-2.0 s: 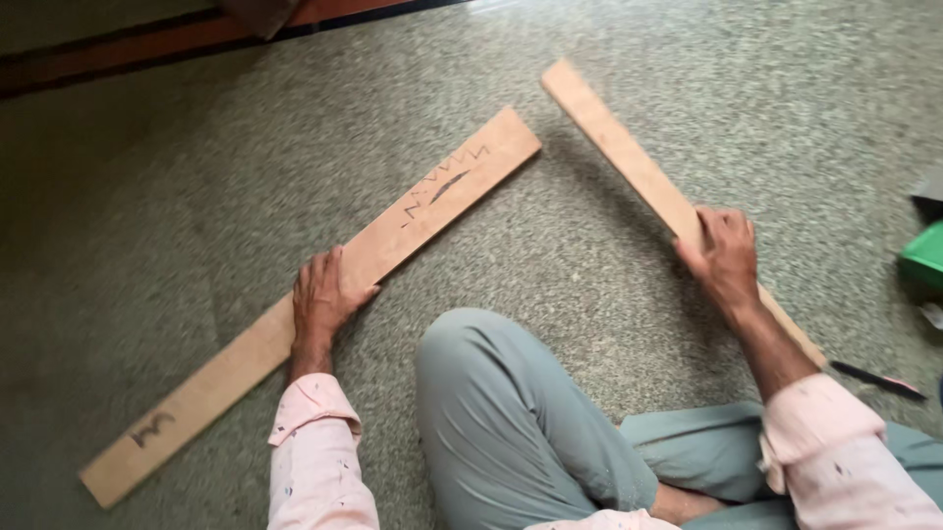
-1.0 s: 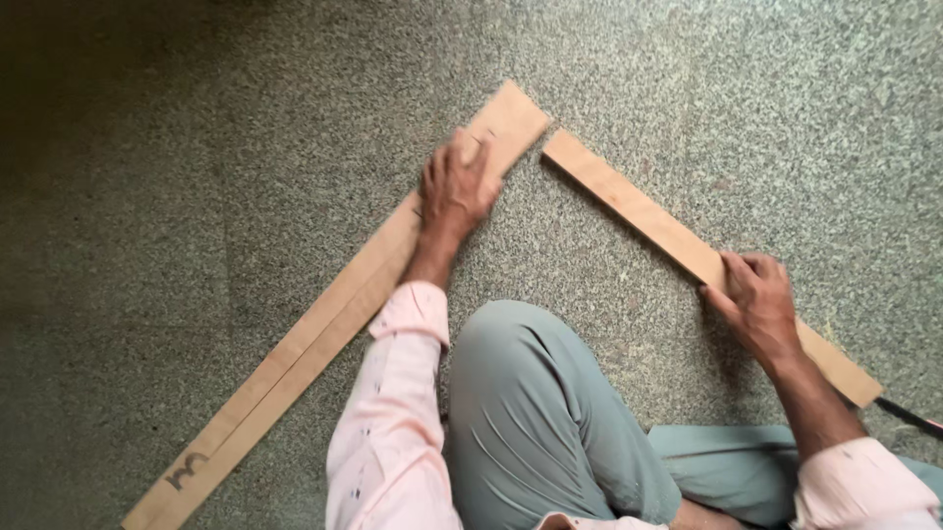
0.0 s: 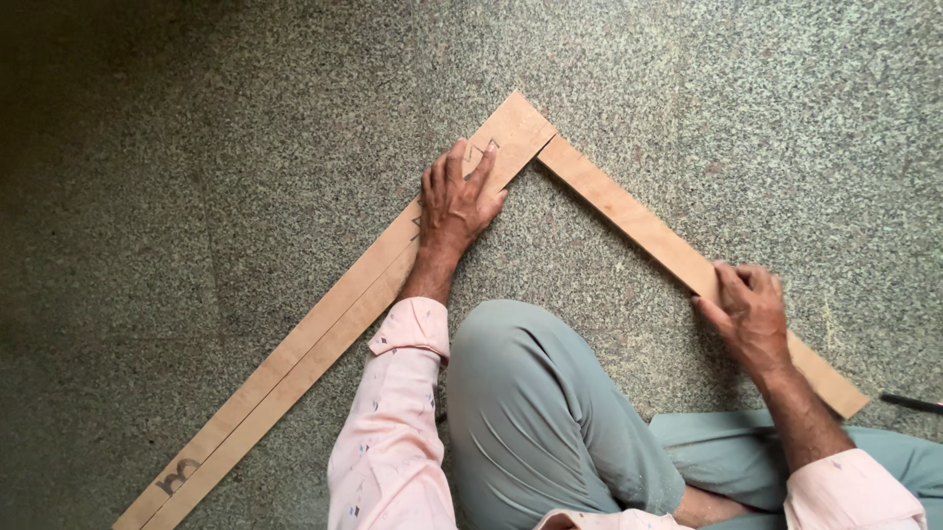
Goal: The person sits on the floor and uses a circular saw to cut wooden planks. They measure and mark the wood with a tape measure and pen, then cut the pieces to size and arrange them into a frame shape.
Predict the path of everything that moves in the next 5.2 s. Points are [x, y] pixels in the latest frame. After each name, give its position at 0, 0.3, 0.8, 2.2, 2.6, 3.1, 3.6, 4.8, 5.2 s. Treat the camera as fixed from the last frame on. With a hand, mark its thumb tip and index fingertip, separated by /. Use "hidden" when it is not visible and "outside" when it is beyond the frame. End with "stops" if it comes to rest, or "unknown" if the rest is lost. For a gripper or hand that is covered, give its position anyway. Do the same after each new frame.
long wide wooden plank (paired strips): [333, 321] [334, 324] [330, 327] [328, 322] [328, 317] [336, 307] [338, 295] [332, 309] [332, 309]
short wooden plank with black stamp: [701, 275] [692, 281] [690, 274] [759, 250] [738, 229] [699, 208] [689, 211] [690, 222] [690, 222]
left hand: [502, 197]/[492, 148] [502, 197]/[491, 148] [498, 197]/[487, 149] [501, 190]/[489, 141] [498, 170]/[484, 120] [496, 147]/[479, 101] [494, 144]/[478, 99] [477, 197]/[460, 154] [490, 412]/[483, 381]
right hand: [695, 304]/[718, 265] [686, 311]/[710, 271] [708, 301]/[715, 267] [740, 266]/[749, 261] [720, 249]/[722, 221] [682, 221]/[685, 201] [672, 225]/[677, 204] [714, 268]/[742, 233] [737, 389]/[740, 363]

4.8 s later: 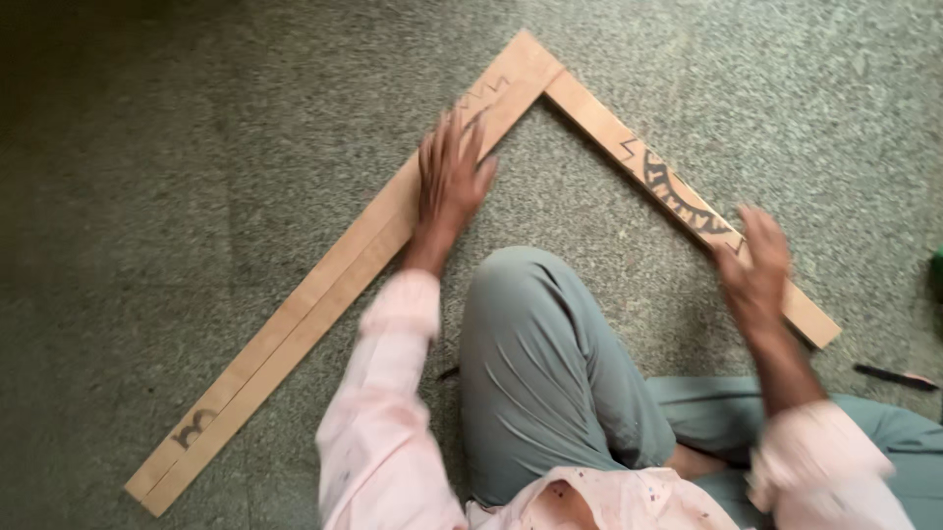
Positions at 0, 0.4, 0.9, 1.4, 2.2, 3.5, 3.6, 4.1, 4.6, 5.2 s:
blue and white tape measure: hidden hidden [443, 300] [699, 442] [897, 437] [873, 336] [864, 341] [844, 327] [826, 319] [824, 323]
left hand: [492, 172]/[478, 130] [492, 387]/[487, 355] [443, 319]/[401, 295] [696, 467]/[687, 403] [547, 290]/[638, 233] [650, 142]/[650, 154] [631, 131]/[625, 144] [625, 143]/[620, 156] [643, 154]/[628, 170] [771, 332]/[786, 295]
right hand: [711, 246]/[737, 213] [732, 362]/[734, 338] [715, 400]/[711, 375] [661, 472]/[711, 413] [873, 419]/[874, 411] [842, 323]/[848, 318] [841, 324]/[846, 323] [820, 316]/[828, 314] [808, 306]/[813, 304] [804, 313]/[807, 308]

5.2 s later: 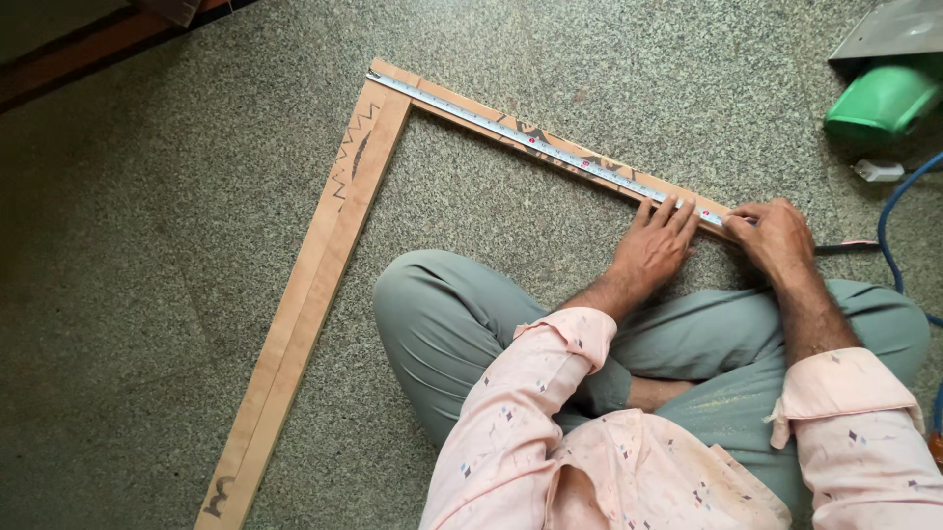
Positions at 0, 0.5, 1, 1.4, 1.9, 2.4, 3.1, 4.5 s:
blue and white tape measure: [750, 225] [718, 221] [718, 221] [718, 221] [718, 221] [718, 221] [718, 221] [701, 240]
black and pink pen: [847, 247] [847, 247] [847, 247] [818, 241] [762, 114] [543, 121] [541, 116] [688, 236]
left hand: [691, 250]/[695, 208] [678, 242]/[696, 212] [672, 249]/[695, 217] [666, 242]/[682, 213] [677, 246]/[691, 213] unknown
right hand: [728, 222]/[733, 215] [638, 403]/[635, 407] [773, 283]/[777, 272] [819, 255]/[814, 240] [747, 116]/[742, 121] [520, 122]/[523, 117] [518, 115]/[522, 114] [690, 242]/[682, 231]

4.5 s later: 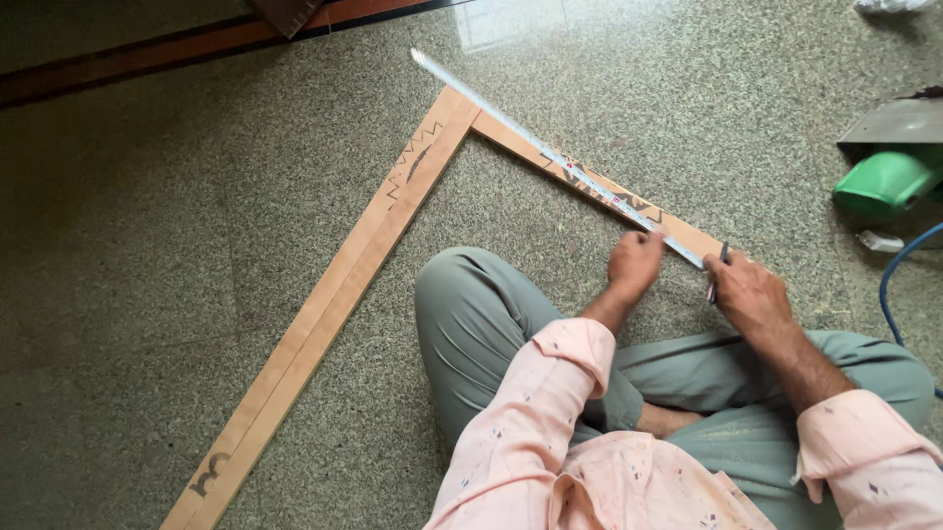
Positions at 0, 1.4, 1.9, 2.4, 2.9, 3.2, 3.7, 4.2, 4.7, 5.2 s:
short wooden plank with black stamp: [611, 199] [611, 199] [611, 199] [611, 199] [611, 199] [611, 199] [611, 199] [590, 201] [585, 155] [614, 93]
blue and white tape measure: [729, 280] [724, 243] [648, 255] [711, 278] [704, 266] [706, 267] [706, 266] [765, 250] stops
black and pink pen: [718, 274] [747, 252] [638, 244] [688, 259] [680, 249] [682, 250] [681, 250] [717, 217] [693, 239] [621, 220]
left hand: [662, 228]/[649, 241] [765, 347]/[789, 331] [625, 237]/[615, 233] [418, 93]/[412, 95] [420, 97]/[416, 104] [423, 97]/[416, 101] [422, 97]/[419, 101] [509, 162]/[524, 125] [521, 112]/[551, 84] [621, 116]/[612, 75]
right hand: [720, 279]/[713, 269] [709, 247]/[727, 225] [631, 257]/[635, 213] [689, 271]/[686, 245] [680, 260]/[677, 236] [681, 259]/[678, 236] [680, 258]/[677, 234] [715, 231]/[725, 211] [662, 244]/[672, 222] [592, 219]/[603, 191]

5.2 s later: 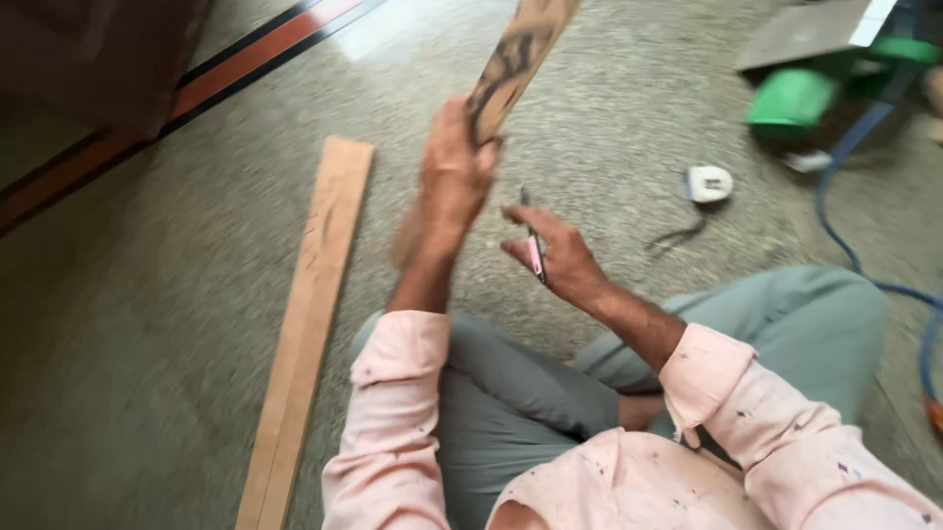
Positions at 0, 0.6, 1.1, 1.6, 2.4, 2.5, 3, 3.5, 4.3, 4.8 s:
short wooden plank with black stamp: [483, 110] [488, 213] [481, 218] [481, 218] [511, 197] [515, 199] [509, 204] [496, 217] stops
black and pink pen: [532, 240] outside [831, 204] [674, 223] [658, 147] [676, 160] [684, 174] [679, 177] [688, 173] [595, 177]
small wooden block: hidden outside [763, 150] [579, 184] [514, 181] [525, 185] [530, 189] [528, 197] [533, 195] [535, 191]
left hand: [495, 135]/[469, 98] [489, 239]/[478, 197] [603, 273]/[574, 253] [620, 226]/[596, 203] [515, 205]/[502, 172] [522, 206]/[512, 176] [544, 211]/[528, 169] [542, 219]/[529, 181] stops
right hand: [504, 247]/[507, 212] outside [792, 202]/[805, 181] [638, 235]/[638, 200] [636, 170]/[640, 137] [652, 175]/[658, 147] [654, 184]/[661, 161] [653, 184]/[658, 167] [669, 158]/[657, 159] [579, 178]/[575, 171]

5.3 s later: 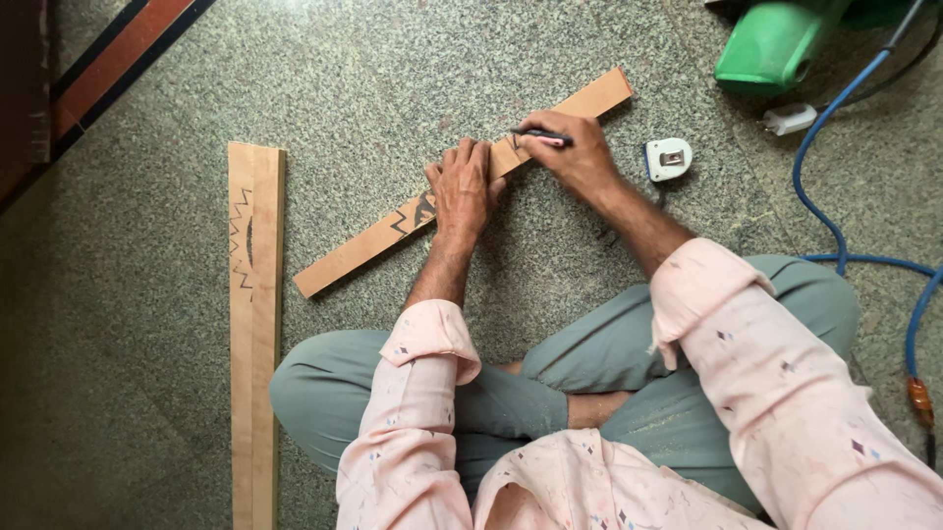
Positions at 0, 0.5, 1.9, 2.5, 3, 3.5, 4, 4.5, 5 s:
short wooden plank with black stamp: [464, 183] [463, 191] [463, 172] [444, 166] [445, 186] [436, 189] [451, 182] [448, 195] [426, 202]
black and pink pen: [541, 135] [613, 229] [605, 243] stops
small wooden block: [480, 163] [494, 173] [531, 274] [513, 210] [481, 165] stops
green circular saw: [785, 32] [785, 32] [785, 32] [785, 32] [785, 32] [785, 32] outside [691, 40] [341, 373]
left hand: [503, 187]/[486, 144] [505, 182]/[493, 156] [479, 177]/[456, 147] [444, 165]/[433, 146] [448, 174]/[447, 157] [477, 166]/[432, 138] [486, 175]/[447, 146] [487, 172]/[452, 145] [484, 166]/[448, 137]
right hand: [526, 139]/[523, 130] [595, 246]/[603, 232] [636, 316]/[638, 279] [531, 223]/[538, 198] [614, 170]/[624, 155] outside outside outside [588, 131]/[589, 83]

